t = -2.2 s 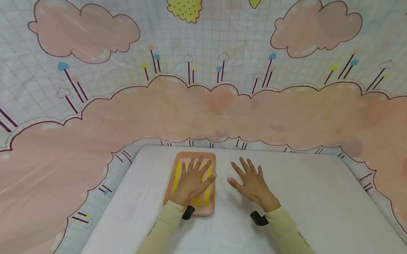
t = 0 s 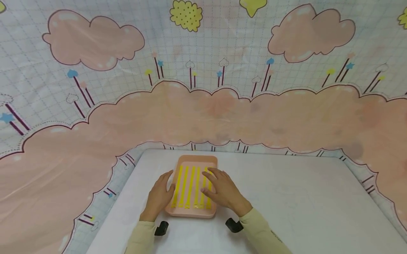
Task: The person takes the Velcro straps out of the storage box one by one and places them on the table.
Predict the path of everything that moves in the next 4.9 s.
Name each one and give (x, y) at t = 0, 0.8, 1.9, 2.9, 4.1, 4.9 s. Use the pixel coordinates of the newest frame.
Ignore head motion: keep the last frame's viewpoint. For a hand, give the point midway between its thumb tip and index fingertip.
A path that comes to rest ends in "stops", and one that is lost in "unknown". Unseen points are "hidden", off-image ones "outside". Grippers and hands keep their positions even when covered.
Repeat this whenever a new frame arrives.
left hand: (170, 177) (167, 183) stops
right hand: (198, 181) (184, 186) (173, 183) (174, 186) stops

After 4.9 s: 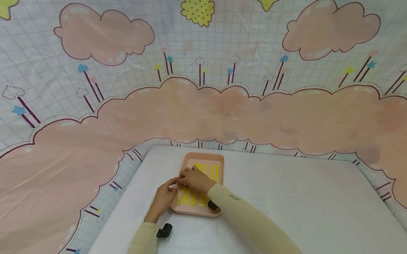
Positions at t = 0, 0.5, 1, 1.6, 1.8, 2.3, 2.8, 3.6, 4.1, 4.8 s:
pink plastic storage tray: (200, 184) (200, 184) (200, 184) (200, 185) (199, 185) (200, 184) (205, 183) (212, 182) stops
yellow Velcro strap: (183, 185) (184, 185) (188, 180) (193, 176) (198, 178) (206, 178) (226, 178) (248, 184) (250, 185) (251, 183)
left hand: (173, 183) (173, 183) (173, 183) (173, 183) (173, 183) (174, 182) (179, 181) (186, 180) (189, 178) (189, 179)
right hand: (178, 184) (180, 182) (185, 181) (189, 175) (191, 173) (202, 169) (221, 168) (245, 174) stops

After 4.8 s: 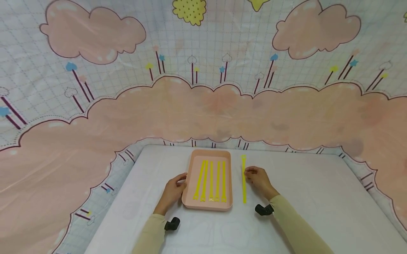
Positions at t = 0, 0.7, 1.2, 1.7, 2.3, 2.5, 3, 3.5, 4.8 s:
right hand: (241, 172) (240, 173) (240, 170) (235, 167) (223, 170) (216, 173) (204, 174) (199, 174) (191, 174)

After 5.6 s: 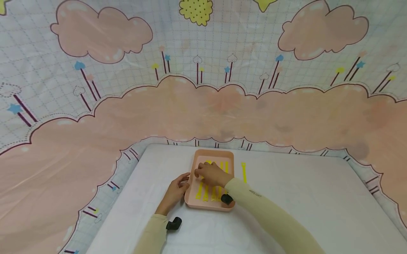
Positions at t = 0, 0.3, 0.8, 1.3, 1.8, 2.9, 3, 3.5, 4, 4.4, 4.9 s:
yellow Velcro strap: (202, 181) (202, 180) (202, 181) (201, 181) (200, 181) (204, 174) (205, 173) (210, 172) (220, 170) (229, 168) (238, 170)
right hand: (195, 180) (197, 180) (198, 180) (194, 179) (192, 179) (199, 174) (201, 173) (205, 172) (216, 171) (224, 167) (232, 166)

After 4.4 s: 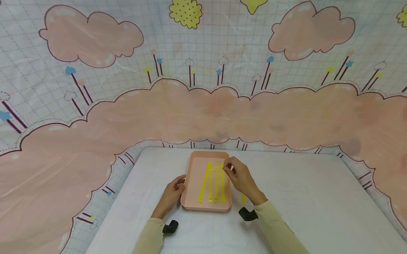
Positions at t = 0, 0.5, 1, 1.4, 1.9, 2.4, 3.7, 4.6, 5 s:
yellow Velcro strap: (224, 169) (235, 172) (242, 171) (252, 167) (251, 169) (252, 174) (250, 178) (247, 180) (247, 180)
right hand: (219, 168) (227, 167) (236, 164) (245, 164) (247, 165) (248, 169) (249, 177) (250, 169) (247, 168)

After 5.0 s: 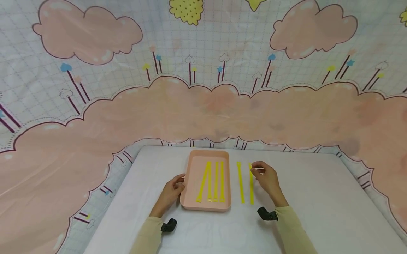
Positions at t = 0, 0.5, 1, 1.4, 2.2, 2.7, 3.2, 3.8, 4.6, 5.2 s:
right hand: (247, 167) (238, 169) (231, 168) (224, 171) (205, 179) (200, 185) (198, 185) (195, 182) (194, 180) (191, 181)

